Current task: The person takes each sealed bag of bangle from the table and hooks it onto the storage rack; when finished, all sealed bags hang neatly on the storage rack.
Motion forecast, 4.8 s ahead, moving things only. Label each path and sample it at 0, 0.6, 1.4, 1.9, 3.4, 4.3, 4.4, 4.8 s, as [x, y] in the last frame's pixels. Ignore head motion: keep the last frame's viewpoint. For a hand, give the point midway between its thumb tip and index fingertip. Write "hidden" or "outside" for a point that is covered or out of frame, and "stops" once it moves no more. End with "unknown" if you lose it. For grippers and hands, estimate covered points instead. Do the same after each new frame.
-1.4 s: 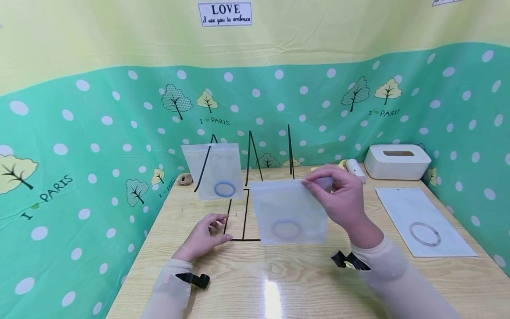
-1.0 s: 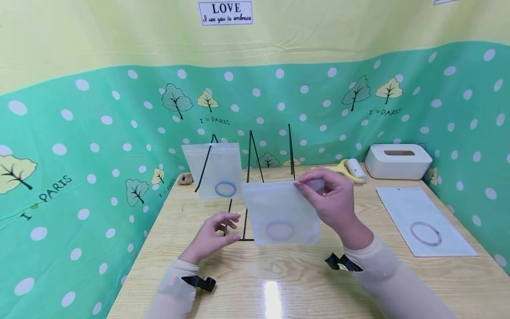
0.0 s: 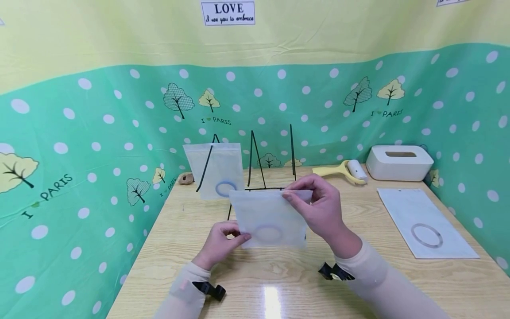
frosted sealed bag with pale purple bangle: [270, 218] [263, 216] [254, 211] [253, 210] [254, 199] [253, 187] [252, 186] [250, 182]
left hand: [246, 238] [239, 233] [231, 230] [230, 228] [227, 218] [223, 205] [224, 204] [222, 199]
right hand: [286, 194] [280, 201] [269, 196] [268, 193] [275, 185] [275, 172] [274, 170] [274, 165]

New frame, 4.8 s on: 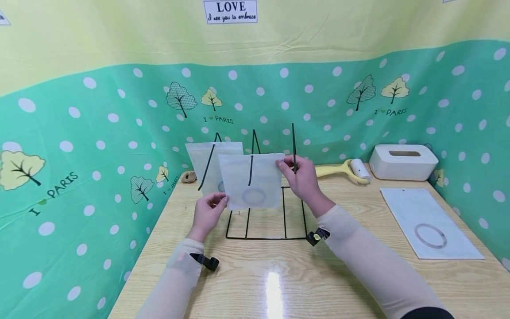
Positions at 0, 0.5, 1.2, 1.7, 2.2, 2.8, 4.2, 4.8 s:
left hand: [224, 198] [227, 192] [229, 190] [229, 189] [228, 189] [224, 193] [222, 217] [228, 224]
right hand: [275, 164] [276, 156] [275, 153] [276, 154] [276, 156] [285, 159] [363, 155] [398, 146]

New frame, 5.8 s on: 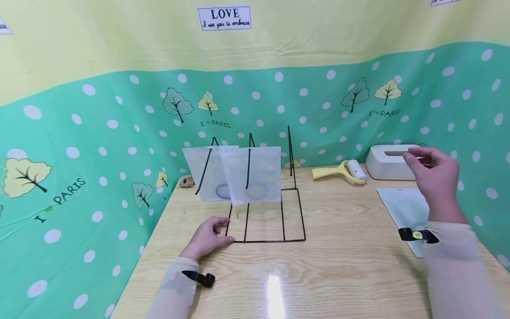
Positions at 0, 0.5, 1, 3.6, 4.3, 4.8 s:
frosted sealed bag with brownish bangle: [410, 214] [410, 214] [410, 214] hidden [402, 235] [401, 231]
right hand: [410, 150] [421, 159] [428, 172] unknown

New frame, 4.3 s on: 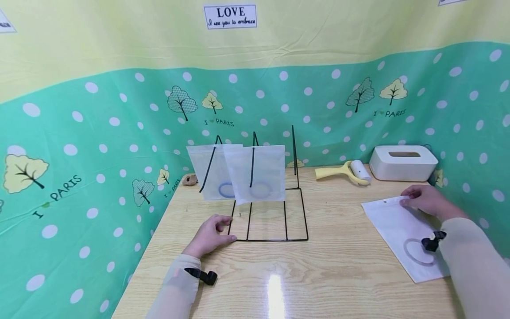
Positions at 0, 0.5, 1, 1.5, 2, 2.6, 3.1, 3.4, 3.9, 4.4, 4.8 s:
frosted sealed bag with brownish bangle: [410, 235] [410, 230] [406, 220] [406, 218] [399, 210] [386, 197] [384, 198] [378, 198] [368, 198] [356, 198] [343, 198]
right hand: [403, 200] [411, 195] [420, 183] [417, 179] [423, 175] [419, 170] [425, 166] [425, 166] [415, 168] [397, 166] [381, 167]

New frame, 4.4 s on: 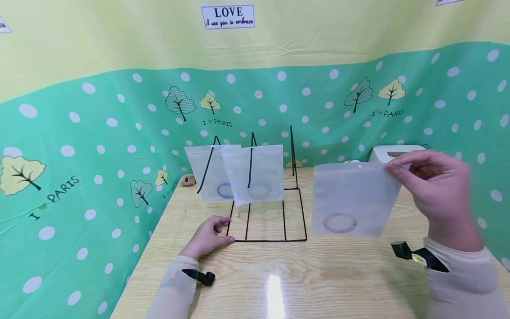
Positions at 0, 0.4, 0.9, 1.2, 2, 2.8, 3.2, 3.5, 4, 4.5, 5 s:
frosted sealed bag with brownish bangle: [353, 198] [340, 198] [329, 201] [319, 202] [300, 206] [294, 205] [293, 202] [293, 198] [292, 192] [292, 185] [291, 179]
left hand: [229, 231] [229, 229] [235, 224] [244, 224] [269, 230] [264, 226] [264, 223] [263, 220] [264, 213] [264, 204] [264, 198]
right hand: [395, 167] [378, 167] [363, 169] [351, 172] [328, 178] [318, 176] [316, 173] [316, 169] [315, 163] [314, 157] [312, 151]

